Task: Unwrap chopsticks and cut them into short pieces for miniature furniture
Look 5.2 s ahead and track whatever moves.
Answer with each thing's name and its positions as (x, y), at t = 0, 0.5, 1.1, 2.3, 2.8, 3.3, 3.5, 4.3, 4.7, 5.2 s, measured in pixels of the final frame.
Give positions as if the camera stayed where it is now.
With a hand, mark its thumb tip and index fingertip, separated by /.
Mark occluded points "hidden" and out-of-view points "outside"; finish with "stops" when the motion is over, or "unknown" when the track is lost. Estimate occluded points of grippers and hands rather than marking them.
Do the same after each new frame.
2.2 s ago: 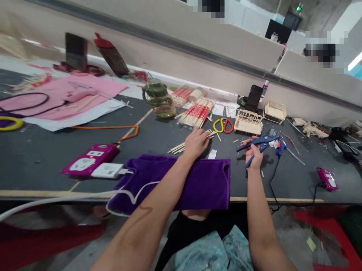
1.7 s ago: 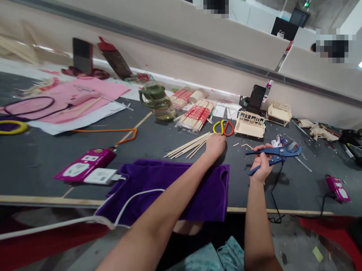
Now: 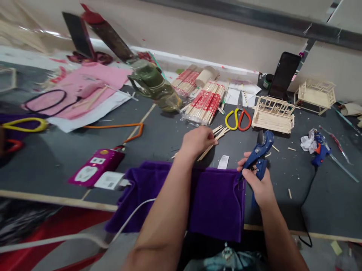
blue pipe cutter: (260, 153) (256, 140) (253, 142) (254, 140) (254, 140) (255, 139) stops
bunch of cut chopstick pieces: (214, 142) (210, 141) (217, 134) (220, 133) (210, 136) (214, 134) (219, 126) (208, 144) stops
left hand: (215, 142)/(211, 141) (215, 140)/(214, 140) (225, 133)/(224, 135) (234, 137)/(235, 132) (231, 133)/(231, 131) (232, 133)/(233, 132) (231, 131)/(233, 134) (218, 137)/(217, 137) (205, 134)/(207, 134) (204, 130)/(207, 131)
right hand: (242, 169)/(245, 157) (242, 157)/(245, 146) (240, 151)/(242, 142) (239, 152)/(243, 140) (239, 152)/(243, 140) (240, 151)/(243, 139) (240, 151)/(244, 139) stops

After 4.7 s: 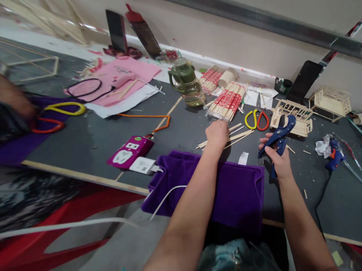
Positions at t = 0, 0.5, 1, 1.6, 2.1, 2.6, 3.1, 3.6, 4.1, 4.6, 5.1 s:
bunch of cut chopstick pieces: (238, 138) (238, 138) (238, 138) (244, 139) (246, 129) (266, 129) (257, 123) (263, 128) (261, 126) (265, 128) (262, 130)
left hand: (226, 130)/(227, 130) (226, 126)/(228, 128) (239, 135)/(240, 134) (242, 134)/(241, 132) (241, 128)/(240, 131) (259, 128)/(258, 124) (250, 129)/(248, 127) (258, 132)/(256, 131) (258, 131)/(257, 129) (259, 134)/(259, 132) (257, 136)/(257, 135)

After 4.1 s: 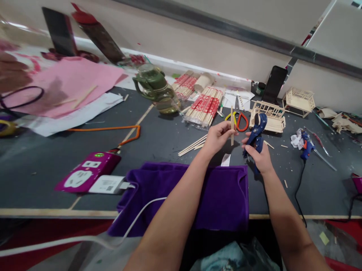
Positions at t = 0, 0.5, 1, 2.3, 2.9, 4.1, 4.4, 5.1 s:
blue pipe cutter: (256, 134) (258, 134) (257, 134) (243, 144) (243, 144) (248, 141) (247, 141) (243, 140)
bunch of cut chopstick pieces: (232, 126) (236, 128) (234, 130) (243, 137) (246, 138) (224, 137) (247, 133) (260, 133)
left hand: (237, 132)/(236, 130) (238, 135)/(238, 133) (236, 137)/(237, 136) (227, 145)/(228, 151) (228, 144)/(228, 150) (232, 143)/(233, 146) (235, 144)/(228, 149) (230, 144)/(230, 144)
right hand: (246, 145)/(247, 138) (247, 144)/(249, 136) (247, 145)/(248, 136) (251, 154)/(251, 135) (250, 155)/(247, 140) (253, 151)/(252, 132) (254, 152)/(253, 130) (248, 153)/(246, 140)

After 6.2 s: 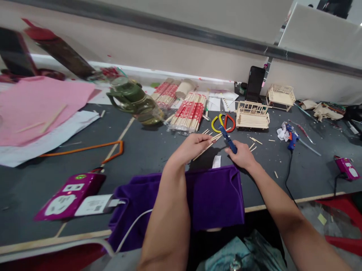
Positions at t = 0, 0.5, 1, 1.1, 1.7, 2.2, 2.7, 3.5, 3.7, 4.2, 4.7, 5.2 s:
blue pipe cutter: (228, 141) (248, 131) (253, 131) (253, 131) (247, 131) (245, 131) (245, 130) (264, 129) (260, 129) (248, 130) stops
yellow and red scissors: (223, 120) (223, 120) (223, 120) (223, 120) (224, 119) (220, 108) (217, 108) stops
bunch of cut chopstick pieces: (213, 139) (206, 133) (218, 137) (219, 140) (219, 140) (219, 140) (219, 140) (218, 139) (212, 137) (209, 138) (209, 139) (206, 129)
left hand: (214, 143)/(214, 147) (211, 138)/(214, 141) (211, 140)/(211, 141) (212, 135)/(211, 136) (223, 124)/(223, 122) (217, 112)/(219, 112) (226, 120)/(222, 121) (215, 153)/(212, 140) (207, 146)/(206, 144) (204, 141)/(205, 141) (203, 140)/(207, 139) (209, 130)/(208, 126)
right hand: (226, 149)/(228, 150) (238, 139)/(239, 136) (242, 136)/(244, 133) (241, 137)/(244, 133) (237, 138)/(239, 134) (235, 140)/(237, 136) (235, 140)/(237, 135) (251, 133)/(254, 129) (247, 135)/(250, 130) (237, 141)/(240, 134) stops

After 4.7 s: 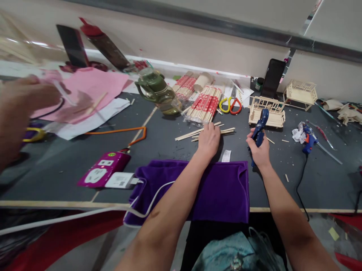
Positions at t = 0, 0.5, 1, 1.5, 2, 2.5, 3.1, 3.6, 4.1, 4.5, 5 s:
blue pipe cutter: (260, 127) (260, 128) (259, 128) (259, 128) (259, 128) (259, 128) (253, 129) (249, 129) (257, 129) stops
bunch of cut chopstick pieces: (221, 132) (219, 120) (225, 124) (226, 123) (230, 123) (230, 120) (235, 123) (244, 121) (241, 127) (235, 130) (225, 130)
left hand: (215, 133)/(219, 133) (222, 124)/(221, 120) (225, 129)/(222, 127) (229, 131)/(226, 128) (229, 127)/(230, 134) (229, 125)/(226, 136) (227, 128)/(220, 139) (225, 127)/(223, 139) (234, 131)/(234, 136) (236, 136)/(236, 139) (236, 135)/(236, 139)
right hand: (248, 137)/(251, 132) (248, 138)/(251, 132) (247, 139)/(250, 133) (247, 139)/(251, 133) (247, 139)/(251, 132) (247, 139)/(250, 132) (253, 142)/(254, 127) (251, 144)/(252, 127) (247, 141)/(250, 130) stops

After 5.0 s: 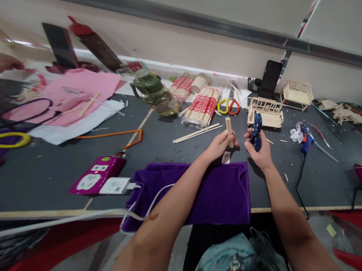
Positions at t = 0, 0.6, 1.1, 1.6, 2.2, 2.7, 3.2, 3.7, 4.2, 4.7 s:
blue pipe cutter: (257, 131) (262, 130) (272, 129) (272, 129) (269, 130) (270, 130) (267, 136) (258, 132) (260, 132) (262, 135)
bunch of cut chopstick pieces: (230, 132) (241, 135) (248, 142) (247, 140) (242, 147) (242, 148) (246, 142) (241, 142) stops
left hand: (236, 136)/(235, 140) (242, 141)/(243, 145) (248, 148)/(241, 155) (246, 141)/(242, 150) (248, 144)/(243, 154) (249, 148)/(244, 156) (249, 146)/(250, 149) (246, 143)/(247, 146) stops
right hand: (245, 143)/(248, 132) (247, 141)/(252, 131) (252, 135)/(257, 130) (252, 134)/(258, 130) (249, 137)/(255, 132) (250, 136)/(255, 130) (248, 141)/(250, 132) (242, 139)/(244, 136) (243, 139)/(246, 137) (243, 139)/(247, 137)

